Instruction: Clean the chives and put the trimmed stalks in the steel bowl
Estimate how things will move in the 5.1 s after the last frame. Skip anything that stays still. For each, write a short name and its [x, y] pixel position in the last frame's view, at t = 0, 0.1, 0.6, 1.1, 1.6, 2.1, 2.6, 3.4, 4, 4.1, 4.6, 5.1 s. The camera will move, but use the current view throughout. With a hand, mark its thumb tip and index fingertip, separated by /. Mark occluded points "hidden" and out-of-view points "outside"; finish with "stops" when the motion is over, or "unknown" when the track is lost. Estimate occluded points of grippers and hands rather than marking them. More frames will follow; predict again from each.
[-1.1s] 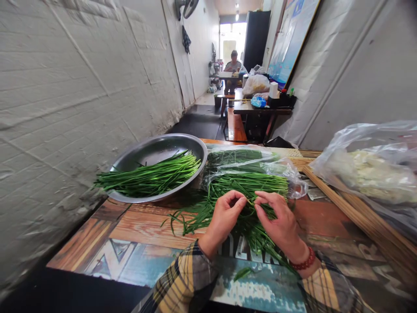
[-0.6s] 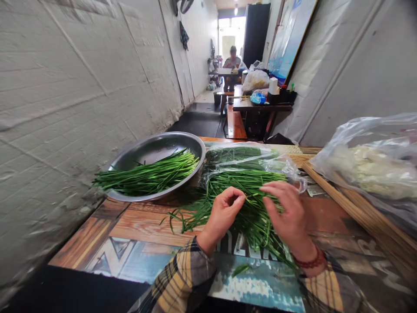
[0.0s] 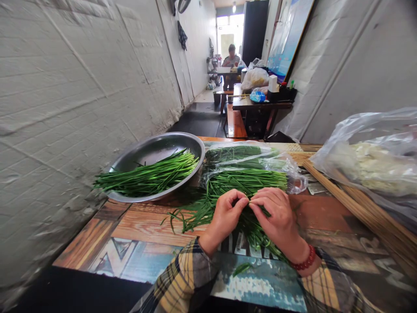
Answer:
small bunch of green chive stalks: [244, 201] [244, 200] [245, 200] [246, 203] [245, 203] [233, 200] [245, 203] [246, 203] [246, 203] [246, 203] [248, 201] [245, 203]
left hand: [248, 198]/[245, 207] [245, 196]/[244, 206] [251, 201]/[250, 201] [251, 201]/[251, 210] [252, 202]/[248, 207] [232, 190]/[233, 204] [251, 202]/[249, 207] [249, 203]/[249, 211] [252, 202]/[249, 209] [252, 202]/[249, 211] [248, 199]/[248, 206] [246, 201]/[247, 208]
right hand: [252, 204]/[251, 207] [253, 203]/[251, 207] [255, 202]/[253, 207] [253, 204]/[253, 217] [252, 205]/[251, 216] [251, 210]/[249, 223] [253, 206]/[251, 214] [254, 207]/[252, 219] [254, 204]/[253, 220] [255, 204]/[254, 221] [259, 201]/[256, 216] [254, 205]/[253, 222]

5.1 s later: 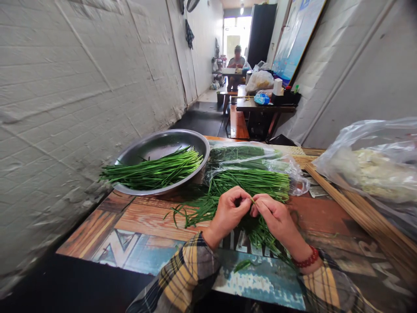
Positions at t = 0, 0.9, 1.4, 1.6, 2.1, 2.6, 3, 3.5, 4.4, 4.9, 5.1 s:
small bunch of green chive stalks: [249, 201] [226, 184] [213, 180] [213, 182] [217, 187] [233, 195] [245, 197] [243, 194] [247, 199] [243, 195] [245, 198]
left hand: [250, 199]/[251, 206] [223, 177]/[223, 181] [207, 171]/[207, 177] [208, 172]/[208, 177] [223, 177]/[219, 184] [232, 183]/[233, 186] [248, 199]/[249, 202] [244, 195]/[244, 201] [251, 202]/[251, 206] [246, 197]/[247, 201] [248, 199]/[250, 202]
right hand: [257, 203]/[256, 219] [259, 201]/[259, 213] [272, 191]/[266, 195] [274, 195]/[266, 195] [265, 196]/[258, 192] [259, 198]/[257, 199] [266, 194]/[260, 196] [254, 204]/[248, 197] [257, 198]/[256, 201] [275, 195]/[273, 198] [260, 200]/[258, 193]

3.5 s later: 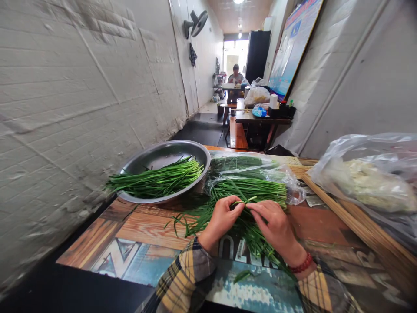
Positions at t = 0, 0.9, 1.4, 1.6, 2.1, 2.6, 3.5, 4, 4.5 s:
small bunch of green chive stalks: [242, 203] [247, 207] [243, 204] [244, 207] [246, 205] [247, 207] [230, 195] [240, 206] [234, 198]
left hand: [244, 204]/[243, 210] [250, 210]/[250, 215] [245, 206]/[247, 210] [247, 208]/[249, 211] [247, 207]/[248, 212] [248, 208]/[249, 212] [237, 193]/[239, 198] [246, 206]/[248, 194] [239, 199]/[236, 207]
right hand: [254, 213]/[247, 205] [256, 207]/[255, 210] [273, 204]/[271, 207] [259, 209]/[257, 202] [268, 200]/[265, 200] [263, 203]/[262, 203] [269, 200]/[270, 200] [255, 207]/[253, 208] [270, 196]/[265, 196]

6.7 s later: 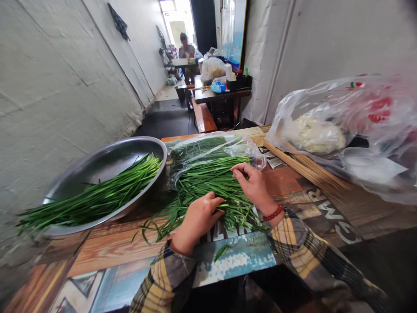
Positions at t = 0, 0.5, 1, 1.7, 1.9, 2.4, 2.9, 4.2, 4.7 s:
small bunch of green chive stalks: [215, 203] [200, 189] [205, 192] [207, 194] [210, 195] [213, 198] [209, 193] hidden [192, 189]
left hand: [220, 210]/[223, 207] [199, 190]/[200, 193] [207, 192]/[209, 196] [213, 193]/[216, 195] [213, 194]/[216, 197] [215, 195]/[217, 201] [212, 192]/[214, 200] unknown
right hand: [235, 171]/[231, 172] [234, 173]/[230, 174] [227, 179]/[224, 177] [223, 185]/[221, 186] [222, 187]/[220, 184] [219, 188]/[220, 191] [231, 177]/[231, 186] [224, 201]/[226, 199] [226, 185]/[226, 186]

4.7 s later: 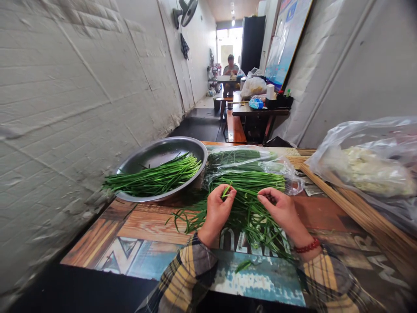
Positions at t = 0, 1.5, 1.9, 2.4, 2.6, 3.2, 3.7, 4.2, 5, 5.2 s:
small bunch of green chive stalks: [227, 191] [238, 198] [236, 196] [238, 197] [237, 197] [243, 206] [243, 204] [243, 204] [241, 200] [243, 203]
left hand: [235, 191]/[235, 195] [240, 199]/[241, 205] [236, 196]/[236, 204] [238, 197]/[239, 204] [237, 197]/[241, 196] [240, 204]/[244, 207] [235, 203]/[240, 206] [235, 202]/[240, 205] stops
right hand: [259, 196]/[258, 198] [255, 199]/[255, 187] [273, 187]/[275, 181] [259, 195]/[257, 191] [257, 197]/[256, 198] [252, 197]/[251, 200] [257, 196]/[255, 195] [272, 188]/[267, 193] [257, 194]/[255, 198] [255, 196]/[253, 201]

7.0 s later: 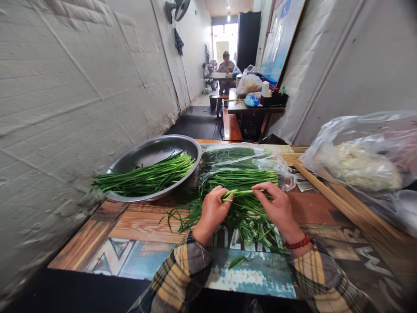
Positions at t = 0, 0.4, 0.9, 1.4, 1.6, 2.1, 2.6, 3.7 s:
small bunch of green chive stalks: [229, 195] [233, 197] [234, 199] [232, 195] [231, 193] [234, 196] [234, 198] [211, 187]
left hand: [232, 194]/[232, 201] [235, 194]/[240, 194] [237, 196]/[234, 209] [233, 194]/[233, 206] [231, 193]/[231, 204] [233, 196]/[234, 203] [231, 199]/[236, 201] [209, 188]/[214, 183]
right hand: [256, 190]/[254, 190] [252, 191]/[250, 194] [245, 200]/[244, 198] [264, 184]/[261, 187] [263, 187]/[258, 196] [271, 183]/[267, 186] [264, 185]/[263, 187] [248, 198]/[248, 201]

